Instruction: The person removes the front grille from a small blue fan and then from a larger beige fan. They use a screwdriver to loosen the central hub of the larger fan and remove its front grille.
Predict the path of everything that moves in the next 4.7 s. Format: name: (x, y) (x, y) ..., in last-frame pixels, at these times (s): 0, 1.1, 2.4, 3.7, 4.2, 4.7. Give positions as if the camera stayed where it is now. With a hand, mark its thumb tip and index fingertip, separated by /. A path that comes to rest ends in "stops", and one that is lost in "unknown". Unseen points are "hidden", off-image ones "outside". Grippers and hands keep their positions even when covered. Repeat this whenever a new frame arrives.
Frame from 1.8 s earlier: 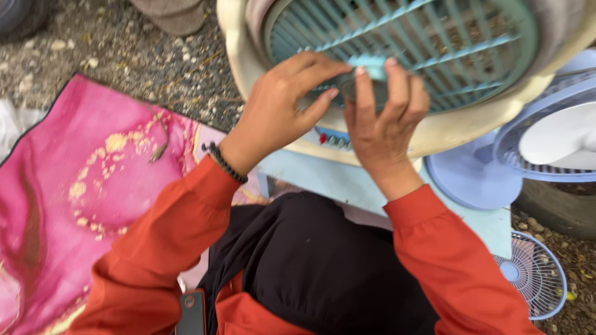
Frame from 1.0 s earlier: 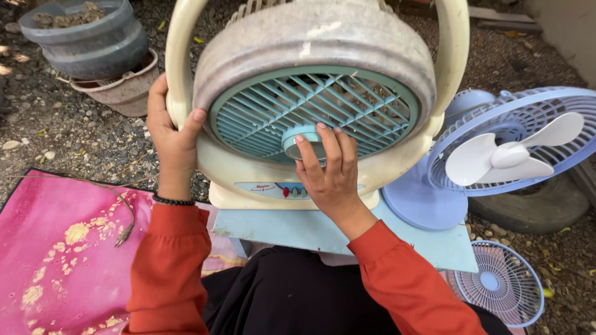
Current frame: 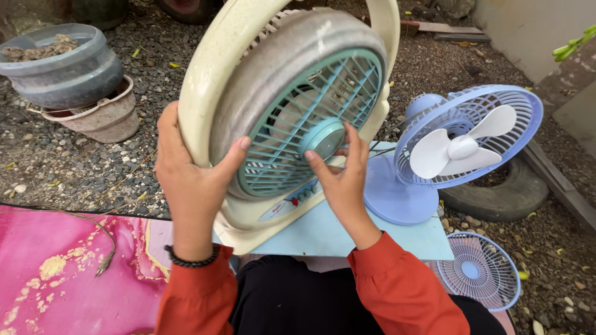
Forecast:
large beige fan: (289, 112) (296, 144) (296, 122) (295, 120) (297, 127) (296, 129)
round teal hub cap: (324, 140) (336, 141) stops
left hand: (247, 135)/(186, 103) (265, 149)/(206, 128) (257, 157)/(205, 137) (262, 151)/(208, 131) (263, 152)/(211, 133) (264, 152)/(212, 135)
right hand: (306, 155)/(344, 121) (321, 168)/(339, 124) (324, 170)/(343, 119) (321, 162)/(353, 118) (332, 151)/(361, 126) (327, 170)/(355, 112)

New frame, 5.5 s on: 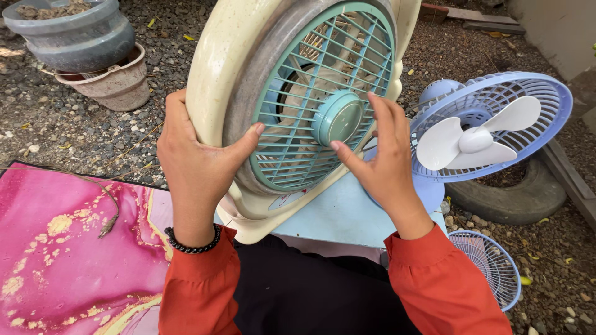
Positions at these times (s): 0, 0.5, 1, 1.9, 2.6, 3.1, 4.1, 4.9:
right hand: (335, 147)/(371, 95) (326, 153)/(350, 98) (328, 139)/(367, 104) (339, 130)/(366, 105) (336, 145)/(361, 93) (326, 150)/(343, 104) (320, 152)/(349, 98) (337, 146)/(365, 98)

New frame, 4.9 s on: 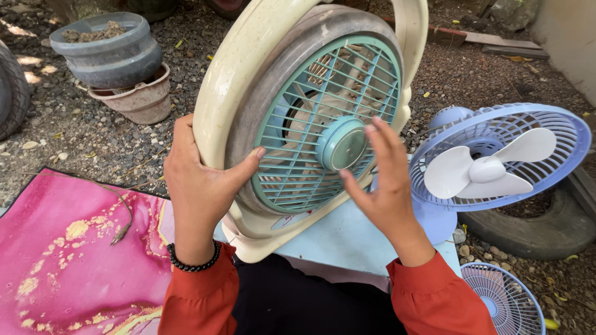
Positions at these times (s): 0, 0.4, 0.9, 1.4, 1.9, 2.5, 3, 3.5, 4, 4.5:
right hand: (341, 172)/(369, 126) (336, 165)/(362, 122) (337, 170)/(369, 127) (334, 168)/(363, 130) (324, 174)/(355, 130) (326, 172)/(358, 125) (344, 155)/(372, 133) (333, 181)/(369, 122) (326, 164)/(365, 125) (335, 174)/(376, 128)

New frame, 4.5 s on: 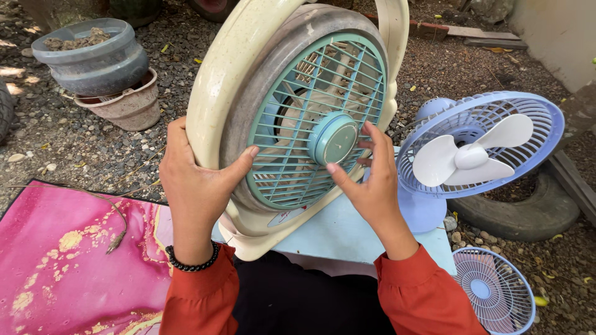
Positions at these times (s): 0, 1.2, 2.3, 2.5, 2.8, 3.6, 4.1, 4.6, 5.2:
round teal hub cap: (334, 140) (333, 136) (333, 136) (333, 136) (330, 140) (332, 150) (325, 152) (324, 153) (329, 153)
left hand: (255, 148)/(204, 122) (344, 166)/(358, 135) (258, 206)/(177, 202) (265, 205)/(184, 178) (265, 204)/(190, 187) (256, 197)/(194, 195) (258, 197)/(196, 197) (258, 197)/(196, 195) (254, 200)/(191, 199)
right hand: (328, 168)/(366, 122) (328, 199)/(344, 172) (353, 186)/(371, 164) (352, 161)/(384, 128) (328, 152)/(359, 118) (341, 162)/(357, 147) (320, 180)/(358, 143) (321, 172)/(350, 136) (333, 156)/(349, 143)

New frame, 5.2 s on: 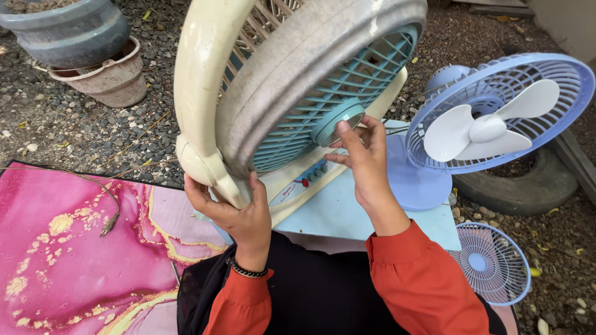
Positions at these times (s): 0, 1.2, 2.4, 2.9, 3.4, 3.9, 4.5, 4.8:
large beige fan: (293, 88) (295, 99) (296, 91) (294, 87) (280, 96) stops
teal fan grille: (331, 102) (331, 102) (331, 102) (331, 102) (331, 102) (336, 111) (311, 111) (306, 132)
round teal hub cap: (338, 124) (339, 124) (325, 114) (326, 118) (325, 117) (355, 146) (528, 217) (585, 270)
left hand: (255, 176)/(187, 177) (251, 171)/(184, 168) (238, 147)/(176, 141) (228, 148)/(175, 141) (254, 160)/(180, 163) (311, 147)/(314, 119) (303, 154)/(281, 133) (277, 186)/(243, 168)
right hand: (340, 128)/(356, 114) (313, 148)/(366, 100) (319, 124)/(356, 103) (309, 140)/(358, 106) (306, 140)/(351, 95) (336, 166)/(378, 121) (523, 235)/(523, 190) outside/(566, 247)

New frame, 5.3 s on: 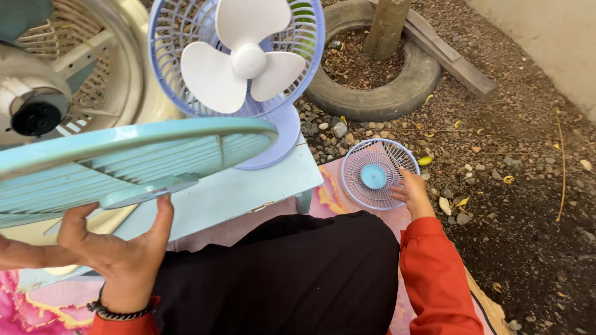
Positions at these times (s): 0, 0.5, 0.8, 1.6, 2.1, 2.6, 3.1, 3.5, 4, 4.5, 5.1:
teal fan grille: (130, 167) (314, 139) (418, 160) (388, 172) (365, 179) (361, 176) stops
red-handled screwdriver: hidden hidden hidden hidden hidden hidden outside outside outside outside (159, 228)
left hand: (164, 202)/(92, 205) (299, 185)/(270, 171) (363, 175)/(358, 153) (304, 184)/(306, 162) (287, 185)/(294, 158) (213, 158)/(208, 127) outside (55, 315)/(41, 312) (72, 313)/(72, 315) (11, 292)/(15, 278) (130, 178)/(136, 163)
right hand: (397, 159)/(402, 166) (407, 154)/(380, 166) (445, 171)/(418, 162) (420, 191)/(435, 183) (414, 163)/(433, 157) (371, 110)/(368, 99) (198, 154)/(189, 147) (109, 207)/(103, 201) (107, 223)/(100, 216) (111, 262)/(104, 251) (182, 222)/(176, 232)

